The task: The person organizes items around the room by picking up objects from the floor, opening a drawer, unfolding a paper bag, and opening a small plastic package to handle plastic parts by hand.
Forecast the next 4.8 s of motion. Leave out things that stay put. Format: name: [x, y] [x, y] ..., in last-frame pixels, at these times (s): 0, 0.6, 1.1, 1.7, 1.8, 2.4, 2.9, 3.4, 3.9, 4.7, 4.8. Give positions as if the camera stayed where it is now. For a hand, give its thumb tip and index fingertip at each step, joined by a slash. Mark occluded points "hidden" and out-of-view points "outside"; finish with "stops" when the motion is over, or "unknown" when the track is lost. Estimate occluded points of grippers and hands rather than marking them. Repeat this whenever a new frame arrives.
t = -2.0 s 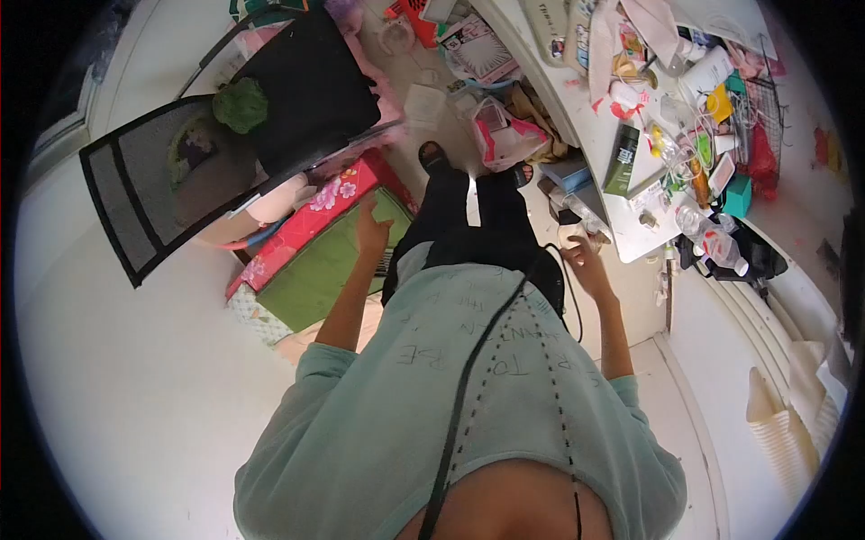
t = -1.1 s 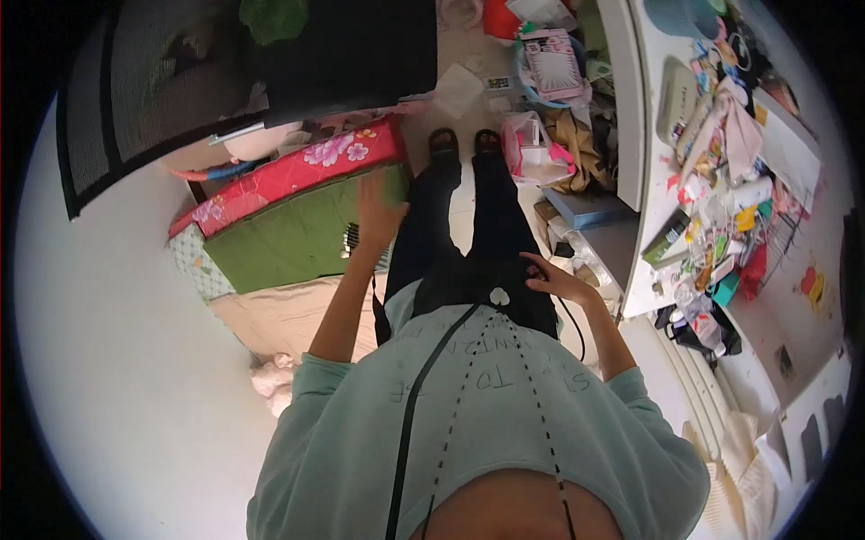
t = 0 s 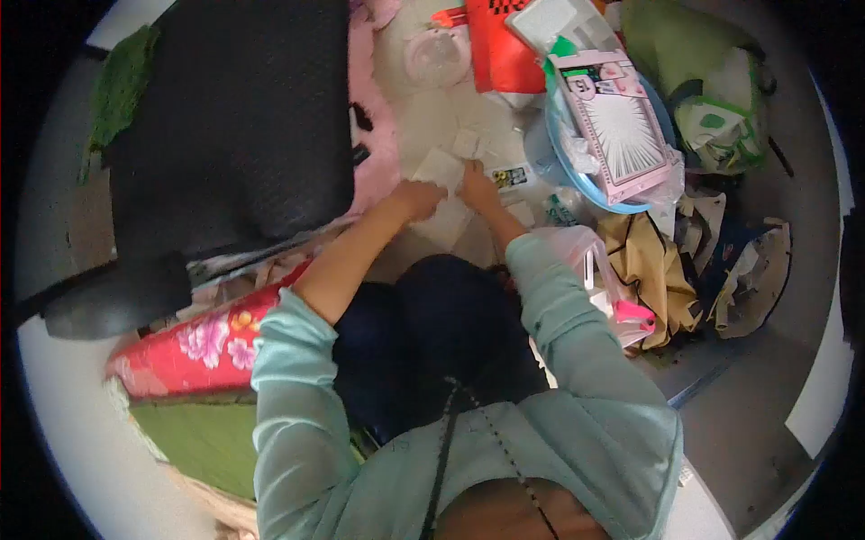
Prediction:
white paper sheet: [438, 171] [441, 193] [715, 85] [683, 111] [669, 105] [618, 130] stops
pink printed cardboard package: [611, 124] [611, 124] [624, 131] [620, 82] [617, 89] [610, 147] stops
clear zip bag with green strip: [558, 54] [558, 54] hidden hidden hidden [567, 71] [565, 90] stops
pink and white plastic shopping bag: [597, 281] [597, 281] [597, 281] [597, 281] [597, 281] [597, 281] [597, 281] [597, 281] [576, 304] [575, 347] [571, 346]
small white tissue scrap: [465, 142] [465, 142] [465, 142] [465, 142] [465, 142] [465, 142] [465, 142] [458, 148] [450, 155] [477, 158] [474, 160]
left hand: [432, 208]/[442, 197] [430, 250]/[428, 247] [583, 72]/[574, 55] [588, 40]/[580, 21] [594, 51]/[589, 39] [555, 85]/[556, 57] [459, 148]/[472, 136] [463, 157]/[482, 140] [441, 161]/[456, 140] [474, 172]/[483, 152] [470, 176]/[476, 157]
right hand: [459, 188]/[468, 166] [458, 183]/[460, 177] [737, 152]/[748, 163] [712, 137]/[715, 102] [698, 120]/[693, 90] [599, 151]/[603, 150] [639, 190]/[645, 174] [541, 225]/[538, 215] [558, 260]/[553, 253] [550, 280]/[546, 265] [548, 257]/[547, 239]

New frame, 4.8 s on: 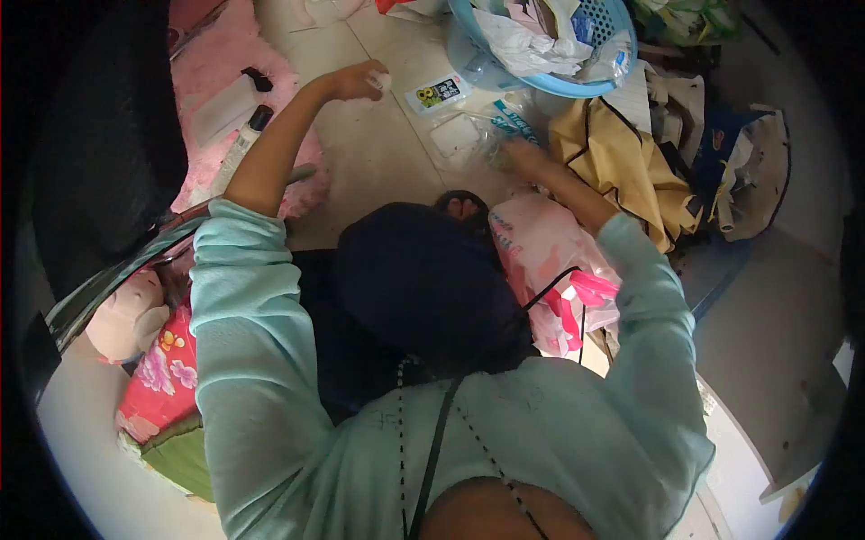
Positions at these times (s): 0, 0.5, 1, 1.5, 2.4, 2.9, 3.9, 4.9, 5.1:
small white tissue scrap: [383, 81] [338, 100] [341, 102] [338, 107] hidden hidden hidden hidden hidden
small pale yellow packet: [497, 158] [500, 156] [489, 106] [509, 102] [526, 120] hidden hidden hidden hidden
left hand: [380, 99]/[385, 78] [334, 115]/[345, 87] [335, 116]/[349, 87] [333, 120]/[348, 95] [350, 116]/[360, 99] [358, 98]/[366, 76] [370, 36]/[361, 7] outside [344, 20]/outside
right hand: [504, 172]/[498, 151] [506, 157]/[500, 144] [507, 131]/[503, 125] [505, 105]/[515, 106] [510, 120]/[519, 118] unknown

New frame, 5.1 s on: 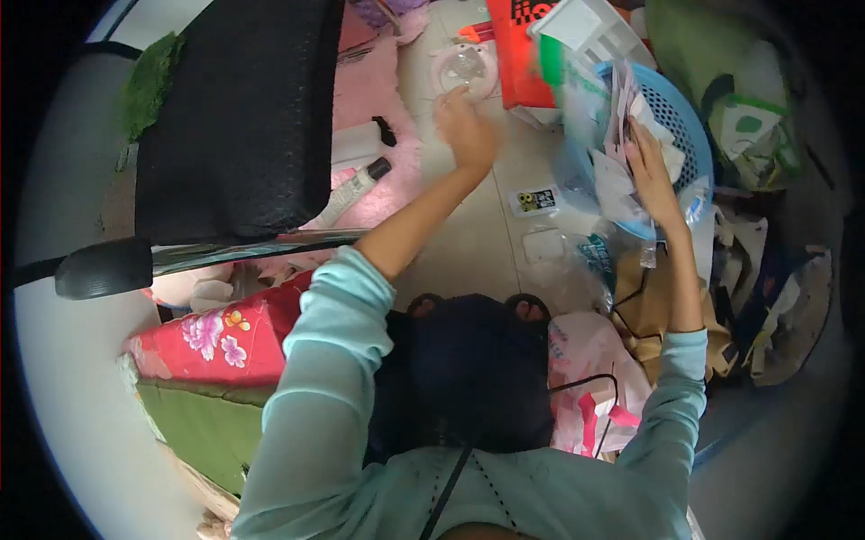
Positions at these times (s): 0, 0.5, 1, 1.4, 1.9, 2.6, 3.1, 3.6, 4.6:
small black scrap: [384, 131] [384, 131] [384, 131] [384, 131] [384, 131] [384, 131] [428, 133] [487, 102] [665, 149]
left hand: [479, 115]/[467, 86] [431, 178]/[425, 161] [431, 149]/[420, 143] [418, 156]/[410, 150] [418, 159]/[409, 154] [414, 146]/[398, 135] [423, 135]/[418, 135] [486, 109]/[495, 100] [424, 163]/[428, 150]
right hand: [631, 147]/[634, 118] [665, 210]/[670, 181] [569, 281]/[560, 273] [788, 308]/[842, 270] unknown

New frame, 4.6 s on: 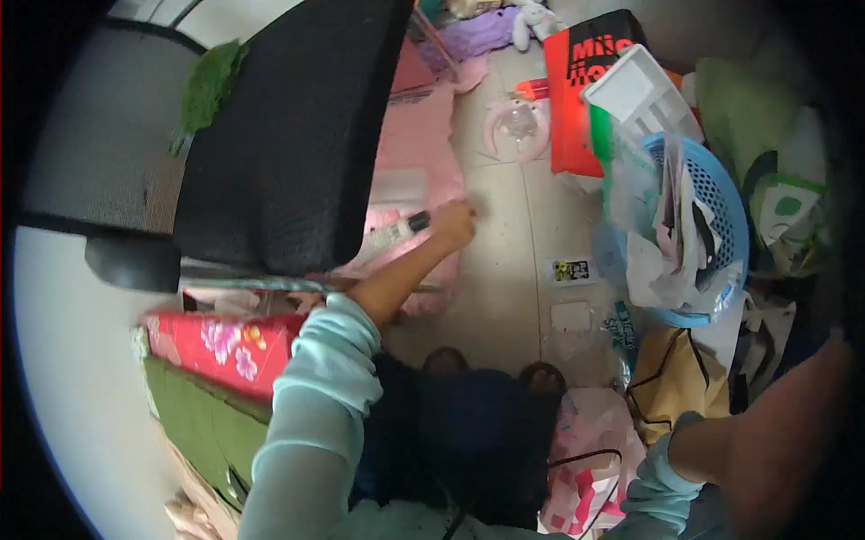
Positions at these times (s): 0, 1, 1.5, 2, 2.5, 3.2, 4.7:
white tube with black cap: [385, 239] [382, 241] [441, 233] [511, 283] [765, 240] [690, 213] [690, 213]
translucent white plastic box: [397, 186] [397, 186] [397, 186] [397, 186] [397, 186] [397, 186] [460, 178]
left hand: [465, 219]/[471, 206] [433, 228]/[428, 216] [481, 250]/[485, 235] [511, 371]/[527, 350] [558, 432]/[582, 417] [458, 228]/[452, 211] unknown

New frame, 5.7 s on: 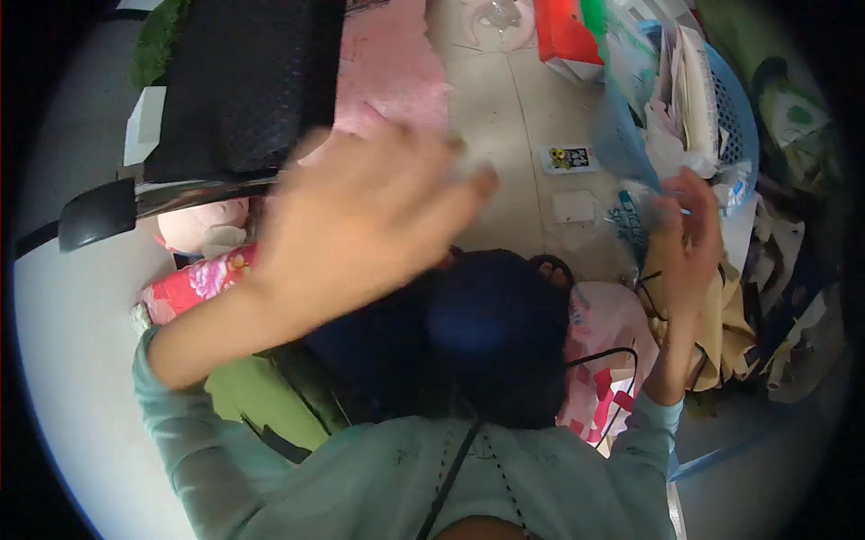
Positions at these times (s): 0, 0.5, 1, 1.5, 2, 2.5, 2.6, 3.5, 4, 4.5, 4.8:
clear plastic bag with teal label: [607, 231] [607, 231] [607, 231] [610, 221] [587, 194] [691, 200] [693, 210] [576, 237] [550, 225] [590, 218] [596, 203]
left hand: [401, 198]/[421, 153] [527, 192]/[533, 176] [563, 224]/[575, 188] [553, 231]/[556, 219] [497, 226]/[497, 217] [552, 238]/[550, 226] [569, 238]/[565, 227] [518, 187]/[524, 180] [548, 127]/[558, 110] [717, 124]/[751, 111] [674, 59]/[690, 30]
right hand: [667, 205]/[679, 174] [635, 268]/[634, 248] [626, 299]/[627, 287] [614, 223]/[610, 187] [613, 200]/[618, 195] [698, 236]/[704, 236] [707, 252]/[715, 244] [624, 266]/[643, 253] [591, 263]/[593, 237] [599, 220]/[582, 195] [605, 243]/[604, 230]

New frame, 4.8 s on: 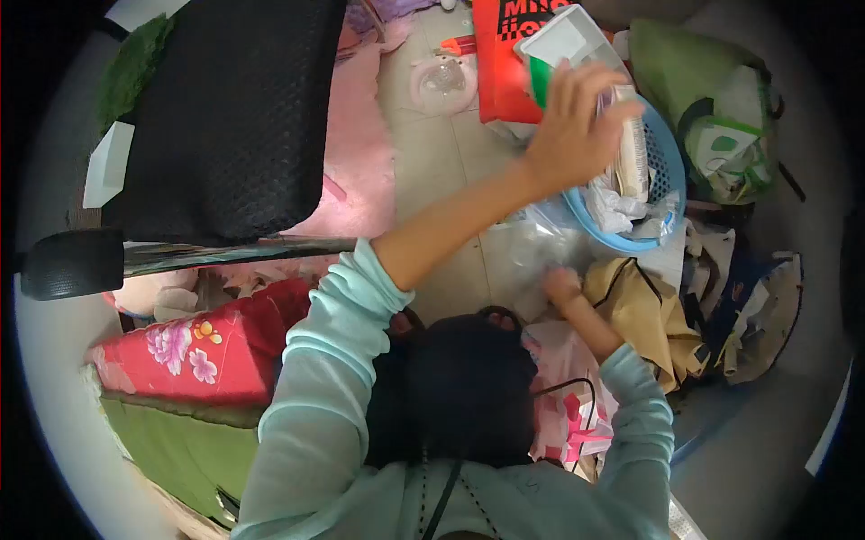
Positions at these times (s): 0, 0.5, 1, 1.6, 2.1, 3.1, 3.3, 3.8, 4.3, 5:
clear plastic bag with teal label: [538, 252] [551, 283] [549, 271] [552, 277] [563, 282] [553, 286] [555, 281] [552, 275] hidden hidden
pink plush headband: [443, 82] [443, 82] [441, 87] [441, 69] [416, 90] [441, 172] [452, 158] [466, 179] [481, 195] [110, 172]
left hand: [615, 126]/[633, 104] [410, 147]/[398, 128] [420, 97]/[420, 94] [407, 85]/[403, 73] [445, 103]/[464, 86] [417, 166]/[414, 167] [425, 163]/[403, 144] [433, 166]/[429, 162] [448, 208]/[455, 209] [430, 229]/[436, 220]
right hand: [548, 286]/[546, 275] [556, 304]/[560, 301] [538, 305]/[540, 307] [527, 312]/[531, 312] [531, 309]/[534, 304] [514, 311]/[517, 298] [506, 307]/[508, 294] [504, 298]/[505, 278] [480, 197]/[504, 175] [126, 119]/[105, 92]

